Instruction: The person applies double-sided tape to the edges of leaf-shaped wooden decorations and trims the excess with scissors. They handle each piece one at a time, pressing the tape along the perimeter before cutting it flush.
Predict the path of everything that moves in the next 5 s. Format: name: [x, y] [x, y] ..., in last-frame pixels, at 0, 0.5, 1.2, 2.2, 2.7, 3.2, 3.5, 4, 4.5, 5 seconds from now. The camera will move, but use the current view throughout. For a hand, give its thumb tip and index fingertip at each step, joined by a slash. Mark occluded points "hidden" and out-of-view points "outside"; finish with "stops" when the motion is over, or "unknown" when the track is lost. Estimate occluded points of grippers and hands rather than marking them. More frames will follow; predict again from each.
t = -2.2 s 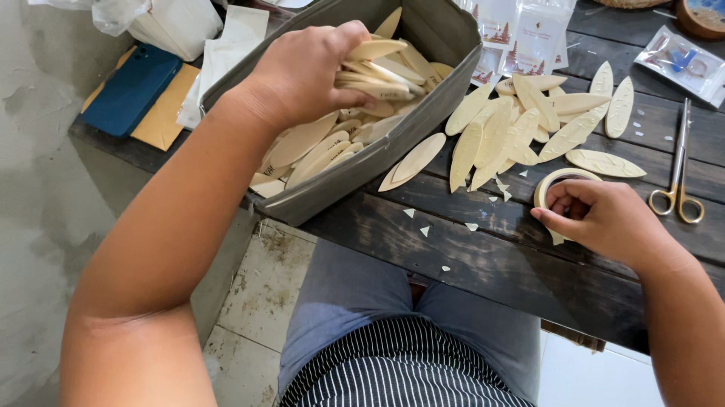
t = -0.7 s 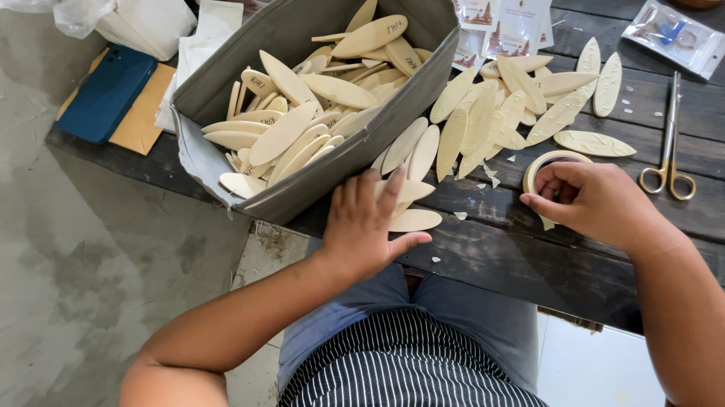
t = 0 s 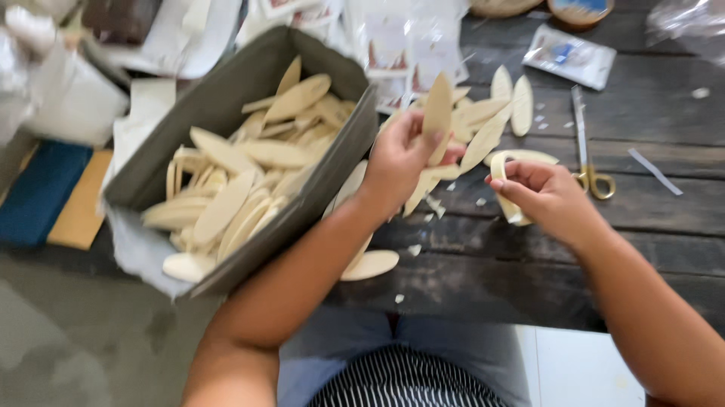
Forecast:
roll of cream tape: [509, 189] [498, 158] [513, 157] [531, 170] [545, 166] [553, 176] [557, 175] stops
leaf-shaped wooden piece: [437, 116] [443, 153] [438, 149] [431, 139] [453, 146] [472, 162] [476, 169] stops
left hand: [443, 126]/[443, 132] [456, 153]/[461, 167] [464, 169]/[458, 160] [457, 156]/[451, 156] [443, 147]/[448, 131] [455, 162]/[478, 153] [460, 168]/[483, 161] stops
right hand: [492, 184]/[496, 194] [497, 154]/[489, 142] [476, 186]/[488, 157] [476, 166]/[477, 161] [489, 157]/[489, 154] [475, 167]/[483, 166] [476, 169]/[485, 170] stops

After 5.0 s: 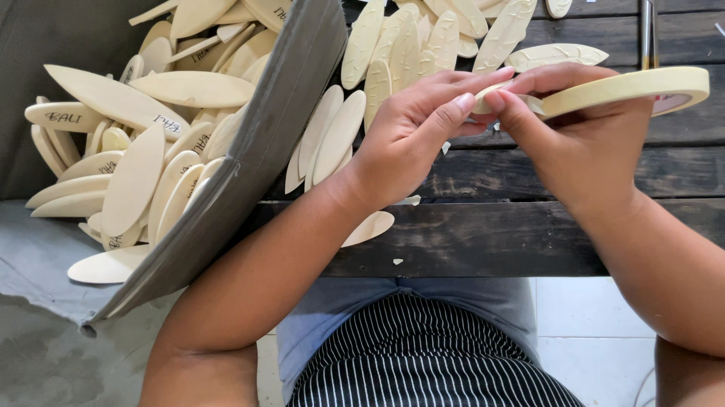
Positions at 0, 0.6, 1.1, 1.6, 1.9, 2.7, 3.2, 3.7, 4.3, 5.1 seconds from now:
roll of cream tape: [626, 90] [616, 108] [621, 156] [612, 148] [614, 150] [599, 152] [609, 151] [609, 150] [607, 149] [644, 124]
leaf-shaped wooden piece: [491, 96] [482, 95] [496, 85] [504, 86] [508, 87] [504, 82] [518, 79] [518, 80] [516, 81] [510, 75]
left hand: [468, 98]/[507, 73] [470, 106]/[490, 87] [461, 98]/[486, 72] [469, 108]/[495, 77] [475, 110]/[501, 78] [464, 103]/[484, 78] [476, 110]/[498, 82] [477, 111]/[499, 83] [476, 112]/[498, 83] [475, 98]/[482, 83]
right hand: [495, 86]/[507, 94] [491, 106]/[504, 100] [503, 102]/[524, 97] [492, 101]/[528, 104] [499, 96]/[534, 103] [490, 103]/[516, 101] [509, 96]/[531, 98] [506, 92]/[529, 96] [505, 90]/[530, 93] [503, 99]/[555, 63]

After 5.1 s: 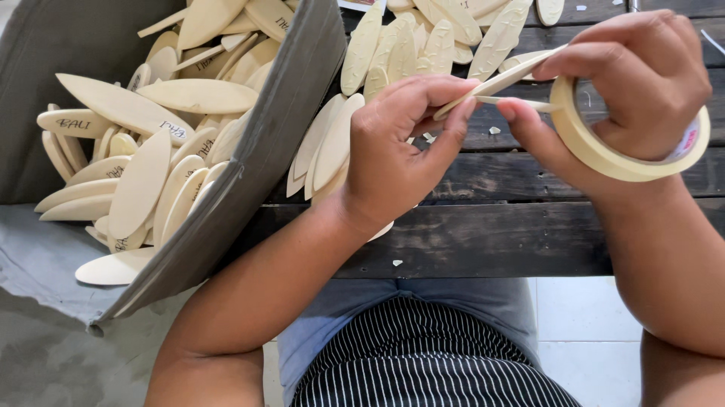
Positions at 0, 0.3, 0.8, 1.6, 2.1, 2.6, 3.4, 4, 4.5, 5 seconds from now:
roll of cream tape: [630, 127] [624, 143] [624, 145] [605, 144] [623, 129] [629, 146] [625, 149] [610, 146] [597, 146] [604, 148]
leaf-shaped wooden piece: [502, 81] [514, 80] [522, 82] [490, 99] [493, 76] [514, 89] [515, 90] [493, 102] [485, 111] [491, 119]
left hand: [468, 103]/[475, 89] [478, 111]/[486, 98] [481, 115]/[493, 99] [478, 118]/[488, 75] [461, 103]/[474, 73] [480, 116]/[495, 86] [481, 117]/[497, 87] [480, 117]/[486, 109] [483, 122]/[489, 106] [485, 129]/[503, 116]
right hand: [496, 104]/[545, 69] [513, 91]/[534, 95] [519, 88]/[541, 92] [491, 97]/[526, 81] [497, 103]/[533, 81] [529, 85]/[549, 83] [530, 83]/[550, 85] [506, 104]/[542, 82] [490, 112]/[523, 89] [493, 118]/[538, 78]

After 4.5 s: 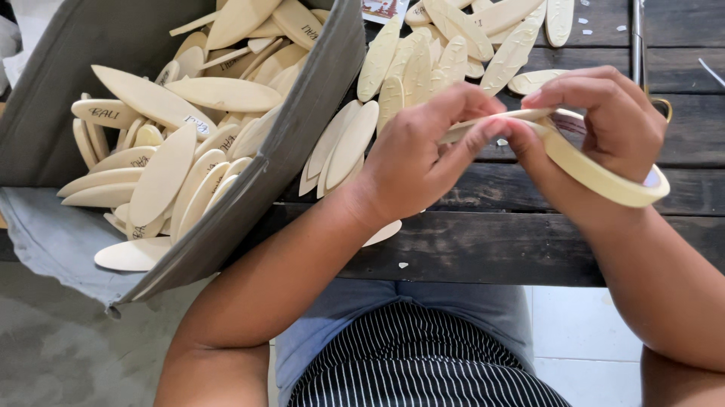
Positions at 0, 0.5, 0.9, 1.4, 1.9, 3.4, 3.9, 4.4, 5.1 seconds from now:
roll of cream tape: [603, 157] [609, 160] [639, 140] [624, 163] [625, 167] [611, 151] [616, 159] [621, 163] [621, 162]
leaf-shaped wooden piece: [498, 120] [504, 128] [490, 105] [511, 113] [509, 117] [466, 101] [482, 116] [488, 112] [490, 117]
left hand: [497, 129]/[502, 115] [498, 136]/[515, 126] [482, 115]/[488, 100] [498, 130]/[508, 106] [498, 133]/[511, 108] [465, 101]/[466, 97] [481, 118]/[492, 109] [484, 119]/[485, 108] [490, 121]/[494, 110]
right hand: [503, 122]/[535, 102] [505, 128]/[549, 92] [511, 116]/[543, 84] [534, 107]/[547, 111] [536, 109]/[551, 110] [502, 115]/[523, 109] [525, 108]/[552, 119] [529, 104]/[556, 119] [531, 102]/[562, 116]

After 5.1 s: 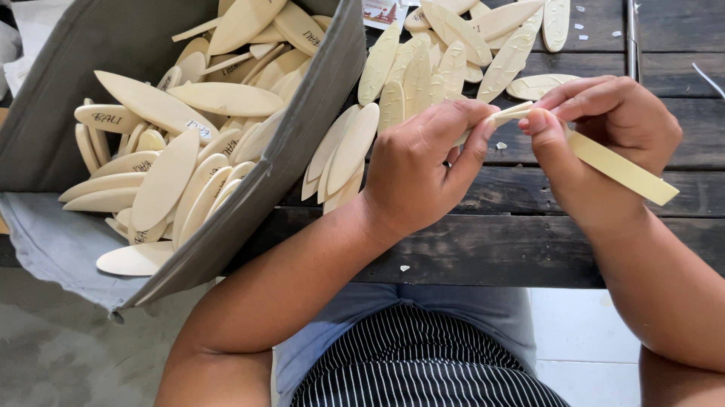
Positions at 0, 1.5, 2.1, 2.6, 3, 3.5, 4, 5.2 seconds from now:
roll of cream tape: [618, 166] [625, 165] [620, 164] [622, 161] [621, 159] [620, 161] [619, 160] [603, 167]
leaf-shaped wooden piece: [489, 122] [490, 120] [480, 118] [489, 121] [489, 121] [490, 120] [490, 121] [466, 128]
left hand: [490, 126]/[494, 116] [489, 127]/[492, 114] [479, 120]/[483, 109] [488, 127]/[490, 115] [489, 128]/[490, 116] [488, 127]/[490, 114] [488, 128]/[489, 116] [484, 120]/[474, 128]
right hand: [529, 107]/[560, 121] [541, 102]/[570, 120] [505, 131]/[555, 122] [524, 105]/[563, 118] [526, 105]/[563, 117] [524, 103]/[563, 116] [527, 103]/[562, 114] [504, 124]/[529, 131]

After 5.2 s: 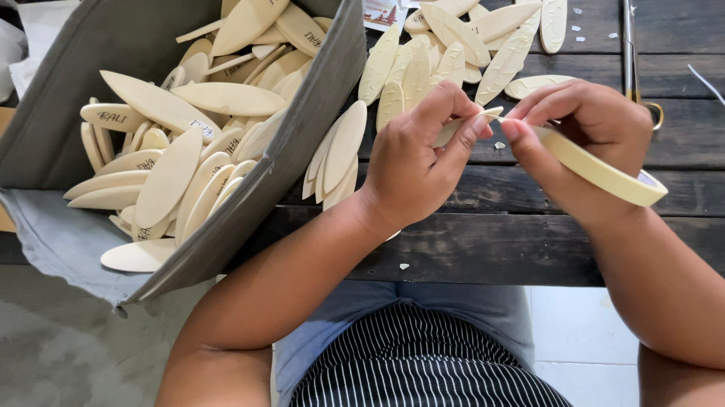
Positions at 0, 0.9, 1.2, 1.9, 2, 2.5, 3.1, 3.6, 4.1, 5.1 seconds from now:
roll of cream tape: [598, 165] [613, 167] [619, 151] [606, 162] [605, 162] [602, 146] [605, 150] [600, 152] [587, 160] [549, 168]
leaf-shaped wooden piece: [464, 127] [471, 130] [470, 130] [463, 131] [463, 131] [459, 127] [456, 127] [456, 129] [453, 129] [435, 106]
left hand: [482, 119]/[471, 127] [486, 124]/[477, 132] [485, 123]/[477, 130] [487, 124]/[472, 134] [495, 123]/[472, 134] [485, 125]/[494, 109] [486, 117]/[490, 117] [483, 119]/[480, 126] [480, 119]/[478, 126] [425, 63]/[438, 52]
right hand: [502, 123]/[527, 130] [512, 127]/[536, 134] [515, 113]/[541, 124] [509, 116]/[532, 124] [506, 115]/[533, 124] [501, 110]/[514, 113] [498, 116]/[510, 121] [498, 118]/[512, 120] [489, 119]/[497, 122] [454, 137]/[457, 133]

